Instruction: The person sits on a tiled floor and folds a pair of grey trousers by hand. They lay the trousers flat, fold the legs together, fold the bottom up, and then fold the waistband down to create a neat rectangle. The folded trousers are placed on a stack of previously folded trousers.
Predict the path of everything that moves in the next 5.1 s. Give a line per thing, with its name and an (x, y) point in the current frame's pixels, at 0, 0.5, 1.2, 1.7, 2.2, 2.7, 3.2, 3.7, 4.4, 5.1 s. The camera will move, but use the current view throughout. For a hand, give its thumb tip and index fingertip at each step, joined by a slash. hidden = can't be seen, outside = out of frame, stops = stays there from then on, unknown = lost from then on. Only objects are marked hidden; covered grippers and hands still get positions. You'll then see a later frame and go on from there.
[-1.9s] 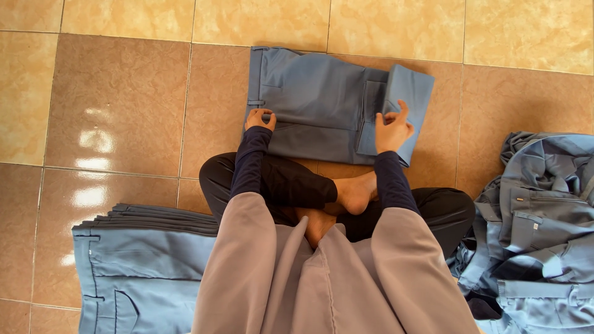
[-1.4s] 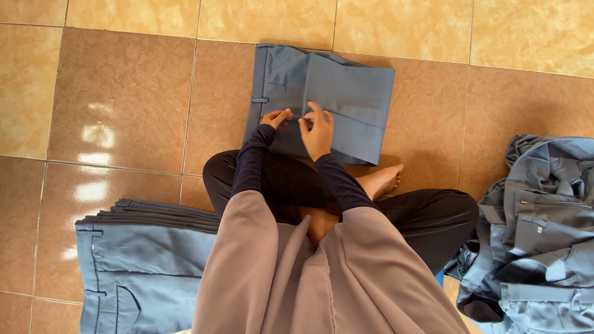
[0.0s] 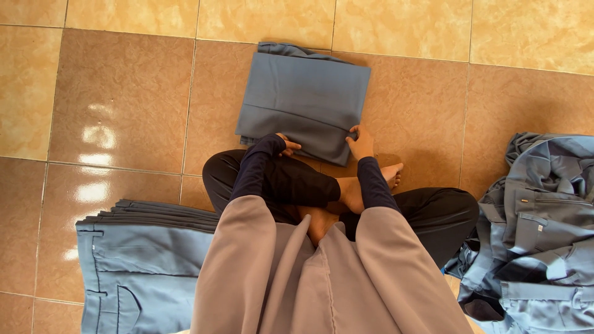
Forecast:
grey-blue trousers: (303, 103) (317, 85) (329, 96) (329, 98) (328, 103) (328, 104) (328, 106) (330, 96) (346, 98) (379, 70)
left hand: (302, 146)/(290, 143) (288, 119)/(276, 113) (292, 129)/(277, 122) (295, 133)/(280, 128) (295, 136)/(278, 131) (295, 139)/(275, 132) (294, 144)/(276, 137) (294, 129)/(273, 108) (298, 129)/(282, 112) (292, 120)/(284, 114)
right hand: (346, 138)/(350, 132) (350, 142)/(352, 127) (334, 160)/(342, 150) (353, 145)/(366, 143) (349, 148)/(359, 146) (349, 146)/(356, 145) (348, 147)/(358, 146) (353, 133)/(373, 131) (389, 123)/(389, 119) (330, 105)/(329, 90)

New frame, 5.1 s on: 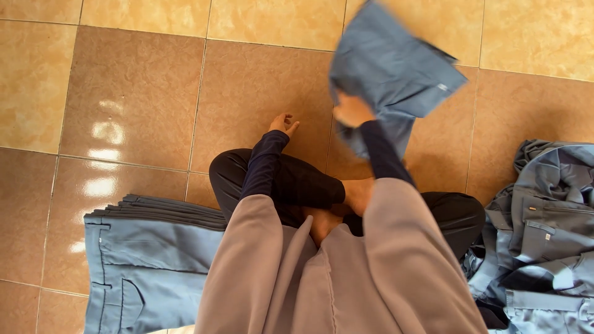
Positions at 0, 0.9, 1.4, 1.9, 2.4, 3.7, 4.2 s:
grey-blue trousers: (388, 74) (348, 98) (337, 100) (332, 100) (338, 100) (337, 97) (337, 103)
left hand: (299, 121)/(291, 116) (302, 133)/(296, 124) (291, 130)/(278, 120) (296, 128)/(282, 116) (300, 129)/(284, 124) (289, 118)/(280, 115) (293, 121)/(283, 115)
right hand: (338, 108)/(338, 93) (384, 139)/(397, 130) (367, 141)/(385, 133) (354, 138)/(352, 123) (371, 134)/(381, 129) (381, 119)/(389, 113) (369, 132)/(381, 128)

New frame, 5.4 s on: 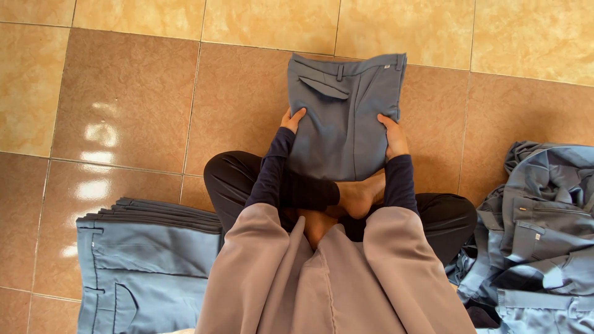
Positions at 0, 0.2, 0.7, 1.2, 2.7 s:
grey-blue trousers: (344, 117) (344, 107) (256, 105) (285, 153) (399, 209)
left hand: (307, 107)/(297, 101) (302, 105)/(296, 97) (216, 135)/(214, 130) (250, 199)/(249, 198) (393, 227)/(361, 233)
right hand: (375, 113)/(386, 111) (375, 109)/(388, 103) (297, 100)/(309, 81) (328, 141)/(336, 112) (431, 202)/(429, 173)

